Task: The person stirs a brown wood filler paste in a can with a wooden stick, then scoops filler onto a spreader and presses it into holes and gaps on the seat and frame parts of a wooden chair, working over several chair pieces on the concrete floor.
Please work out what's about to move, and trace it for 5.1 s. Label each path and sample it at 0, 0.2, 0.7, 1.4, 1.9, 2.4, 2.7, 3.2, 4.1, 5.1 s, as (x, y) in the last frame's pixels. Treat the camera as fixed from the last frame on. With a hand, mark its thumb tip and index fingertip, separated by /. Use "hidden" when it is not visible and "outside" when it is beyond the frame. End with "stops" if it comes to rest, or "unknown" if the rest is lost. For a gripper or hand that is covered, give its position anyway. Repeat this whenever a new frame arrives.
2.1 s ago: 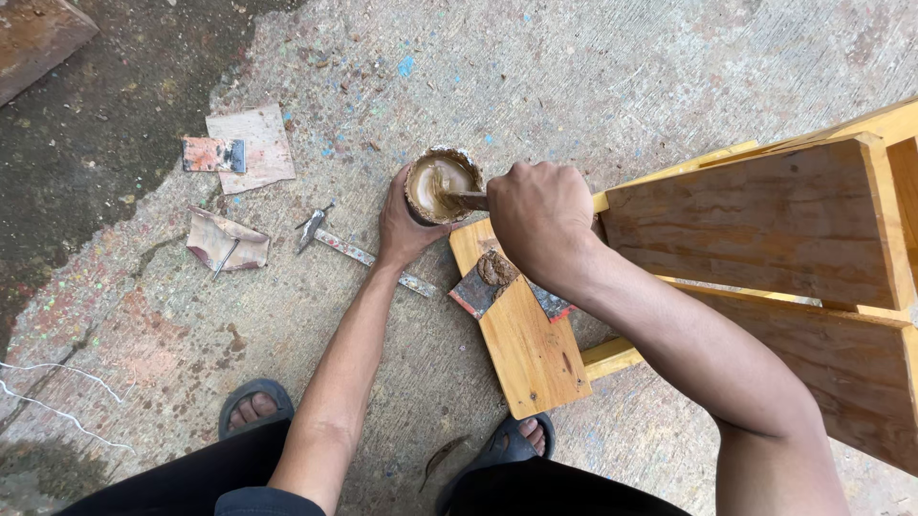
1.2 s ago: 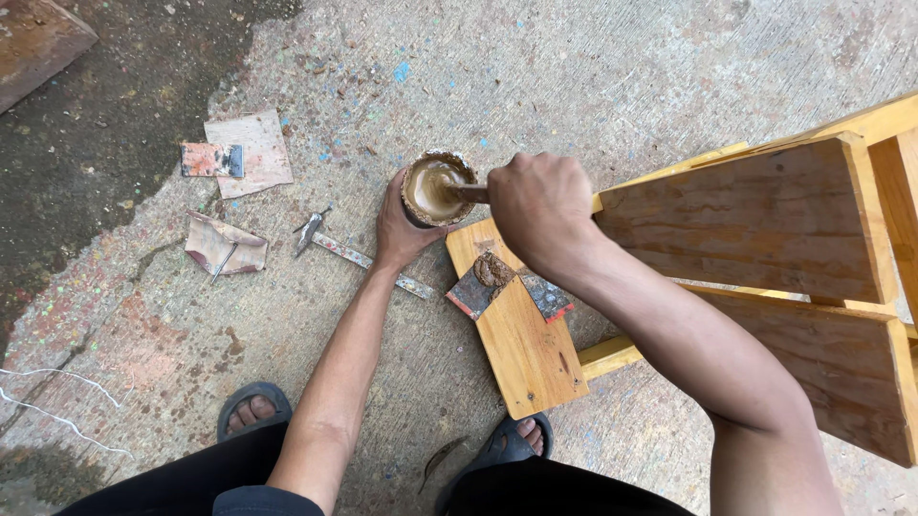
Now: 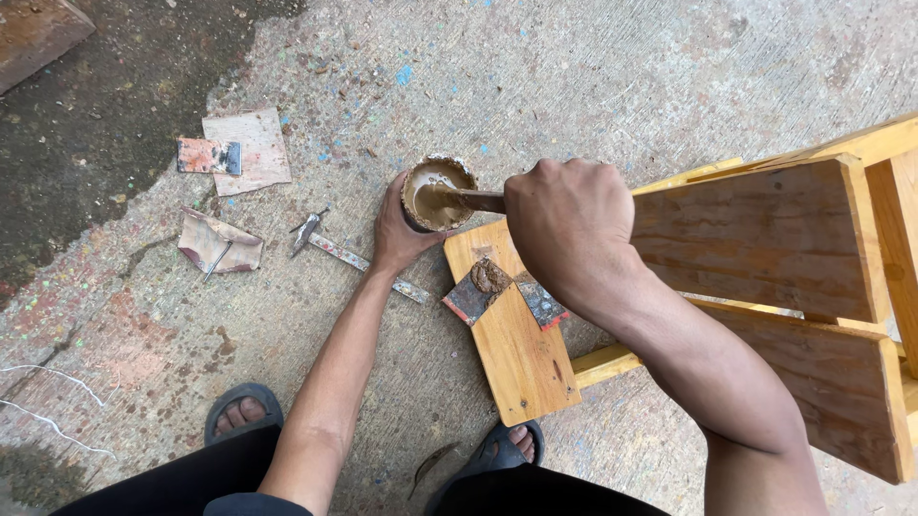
wooden stirring stick: (485, 201) (474, 209) (482, 198) (474, 202) (485, 204) (472, 196) (482, 192) (484, 211) (482, 204) (507, 194)
right hand: (526, 205)/(533, 221) (521, 207)/(527, 225) (531, 197)/(536, 216) (521, 203)/(528, 217) (530, 206)/(536, 226) (521, 200)/(528, 214) (529, 192)/(537, 214) (527, 203)/(536, 222) (529, 190)/(538, 205) (588, 208)/(590, 229)

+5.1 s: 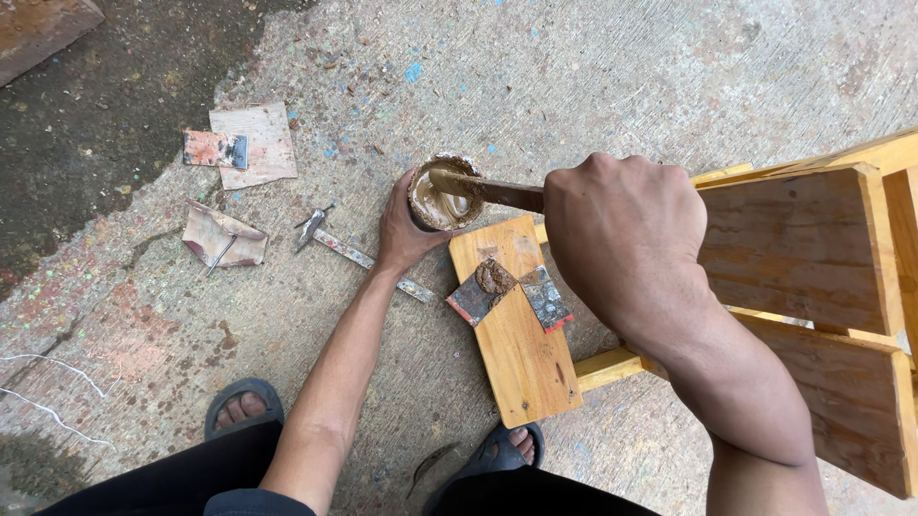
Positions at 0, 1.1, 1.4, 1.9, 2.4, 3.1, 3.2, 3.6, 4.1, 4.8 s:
wooden stirring stick: (514, 195) (473, 209) (470, 204) (494, 197) (505, 172) (525, 194) (527, 203) (516, 172) (566, 182) (504, 186)
right hand: (596, 211)/(597, 232) (518, 203)/(528, 221) (518, 203)/(529, 221) (529, 201)/(535, 219) (534, 155)/(511, 129) (524, 159)/(509, 197) (523, 175)/(514, 210) (495, 143)/(492, 179) (578, 145)/(562, 183) (492, 146)/(491, 191)

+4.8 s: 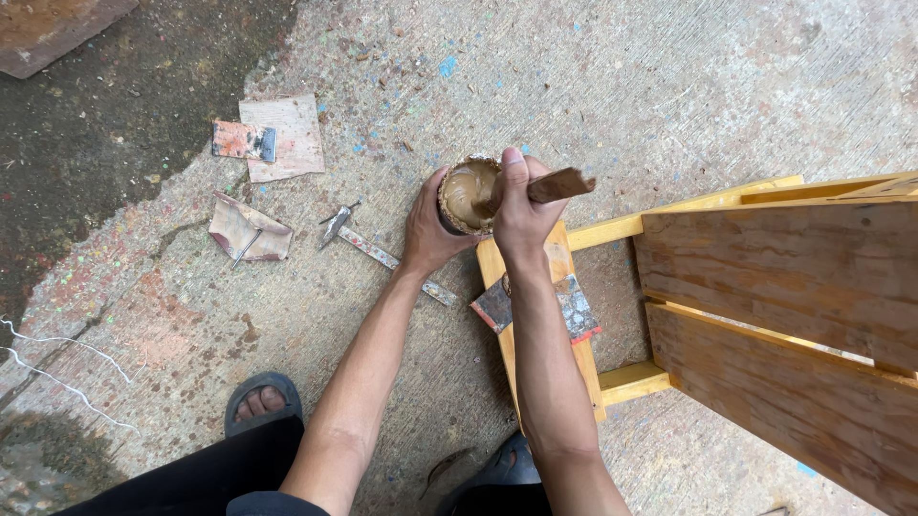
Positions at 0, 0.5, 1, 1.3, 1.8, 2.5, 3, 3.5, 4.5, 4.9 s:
wooden stirring stick: (534, 191) (582, 200) (569, 200) (573, 181) (573, 185) (579, 175) (599, 175) (598, 199) (567, 190) (626, 192)
right hand: (524, 149)/(519, 195) (569, 165)/(555, 204) (575, 176)/(559, 211) (568, 145)/(557, 187) (556, 152)/(541, 191) (574, 133)/(555, 175) (589, 142)/(580, 189) (585, 160)/(568, 197) (568, 153)/(552, 186) (625, 152)/(612, 196)

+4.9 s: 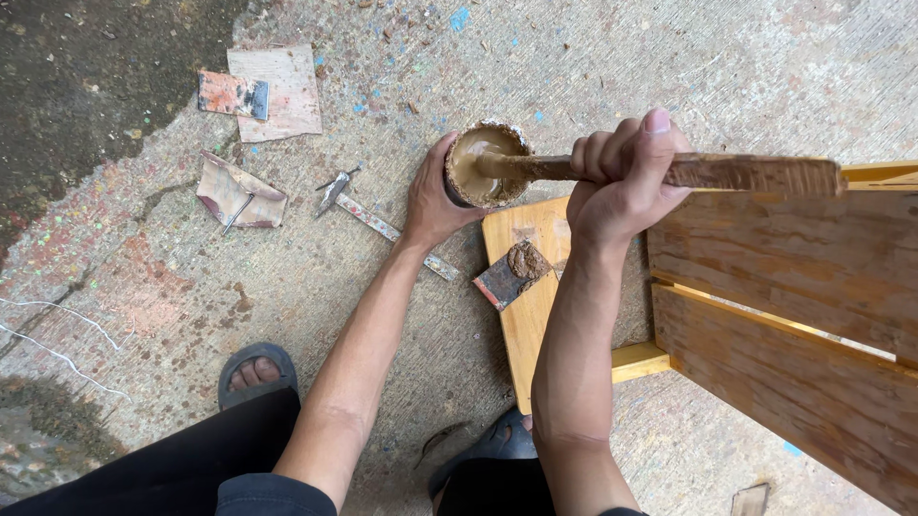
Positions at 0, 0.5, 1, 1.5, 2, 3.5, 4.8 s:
wooden stirring stick: (643, 169) (566, 175) (599, 155) (598, 150) (607, 166) (614, 192) (513, 173)
left hand: (492, 215)/(454, 133) (494, 214)/(453, 132) (497, 211)/(454, 131) (502, 212)/(459, 130) (510, 210)/(462, 130) (492, 211)/(451, 132) (462, 199)/(415, 124)
right hand: (646, 125)/(627, 172) (585, 137)/(567, 177) (582, 111)/(565, 151) (595, 113)/(585, 158) (629, 126)/(604, 169) (592, 140)/(567, 181) (496, 125)/(478, 168)

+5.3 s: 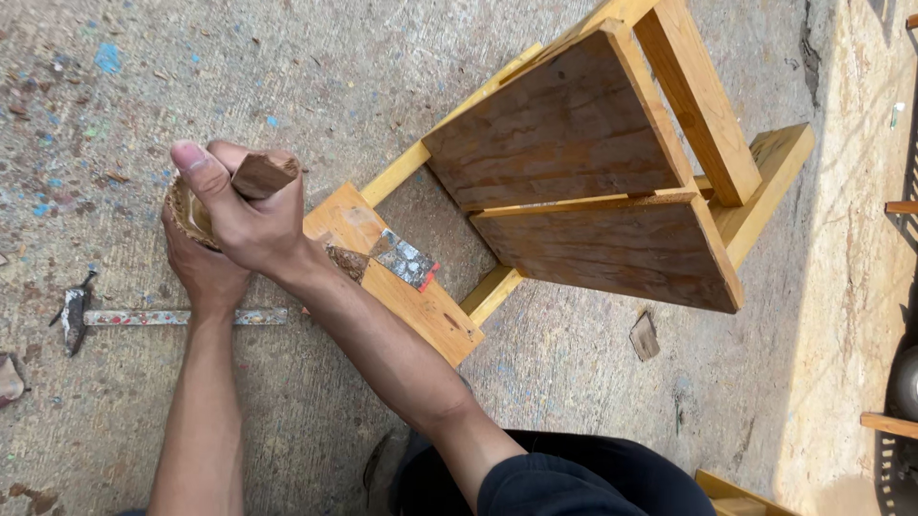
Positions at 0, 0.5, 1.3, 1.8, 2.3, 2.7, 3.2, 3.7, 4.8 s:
wooden stirring stick: (255, 181) (244, 183) (263, 195) (283, 189) (278, 183) (267, 187) (258, 196) (289, 190) (245, 188)
left hand: (266, 217)/(189, 187) (263, 217)/(185, 180) (261, 217)/(154, 187) (272, 230)/(162, 196) (277, 231)/(179, 185) (267, 224)/(181, 178) (265, 218)/(185, 177) (266, 225)/(180, 180) (259, 216)/(218, 177)
right hand: (188, 155)/(229, 214) (193, 155)/(222, 210) (197, 159)/(228, 212) (228, 151)/(243, 205) (225, 121)/(245, 186) (212, 137)/(225, 198) (201, 152)/(220, 209) (238, 150)/(248, 202) (205, 162)/(227, 214)

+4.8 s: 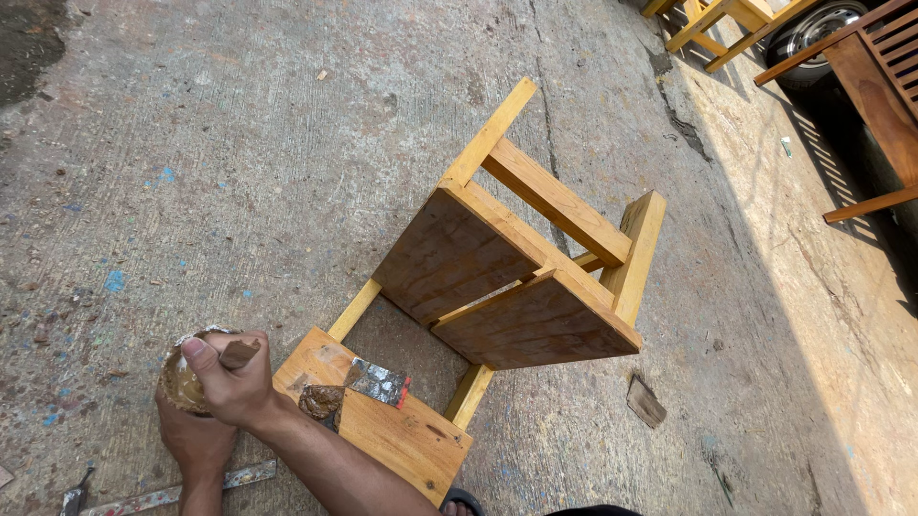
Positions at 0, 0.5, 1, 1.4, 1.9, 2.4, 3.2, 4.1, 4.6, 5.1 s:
wooden stirring stick: (231, 357) (243, 356) (186, 386) (249, 350) (223, 352) (223, 358) (244, 351) (250, 355) (235, 343) (217, 361)
left hand: (251, 380)/(211, 355) (250, 388)/(185, 362) (226, 378)/(218, 369) (248, 388)/(184, 366) (252, 386)/(180, 365) (247, 378)/(206, 359) (252, 385)/(179, 360) (253, 384)/(181, 362) (260, 383)/(178, 357) (266, 388)/(176, 374)
right hand: (195, 343)/(217, 384) (199, 338)/(222, 382) (139, 371)/(183, 406) (202, 340)/(221, 380) (186, 342)/(219, 380) (180, 342)/(216, 381) (201, 332)/(224, 371) (201, 336)/(219, 376) (190, 325)/(222, 365) (173, 346)/(216, 380)

